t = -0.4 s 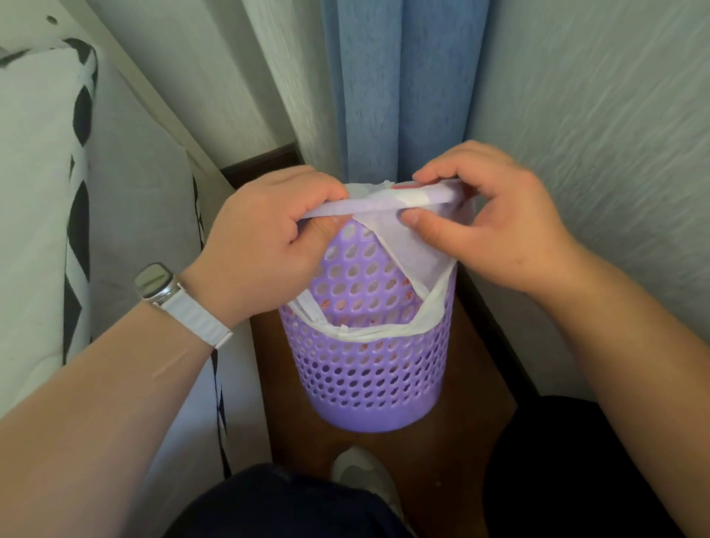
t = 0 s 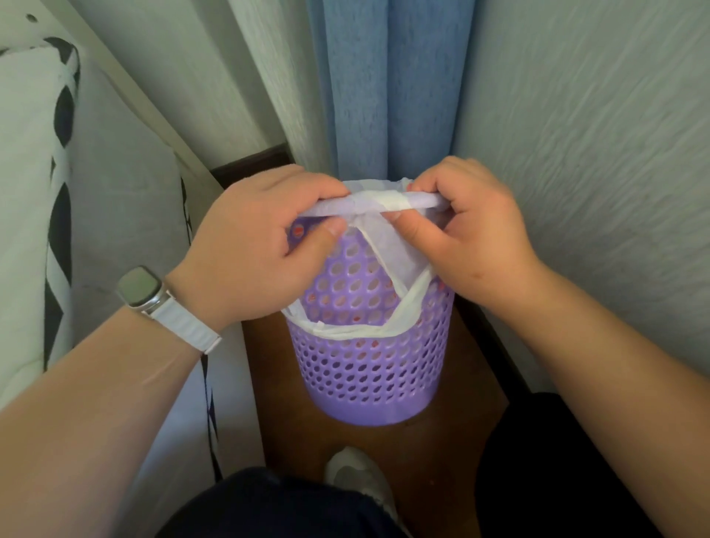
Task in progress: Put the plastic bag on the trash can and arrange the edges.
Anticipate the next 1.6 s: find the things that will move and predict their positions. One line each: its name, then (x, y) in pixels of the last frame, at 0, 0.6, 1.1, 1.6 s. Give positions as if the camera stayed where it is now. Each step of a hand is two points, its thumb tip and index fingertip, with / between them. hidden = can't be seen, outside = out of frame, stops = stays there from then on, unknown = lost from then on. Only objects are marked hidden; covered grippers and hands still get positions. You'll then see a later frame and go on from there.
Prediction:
purple perforated trash can: (368, 311) (352, 286) (358, 267) (355, 290)
white and red plastic bag: (383, 216) (363, 209) (353, 209) (345, 249)
left hand: (337, 208)/(343, 191) (332, 221)/(332, 222) (342, 264)/(340, 260) (345, 317)/(337, 310)
right hand: (394, 198)/(414, 207) (391, 238)/(407, 220) (400, 251)/(408, 249) (391, 309)/(393, 302)

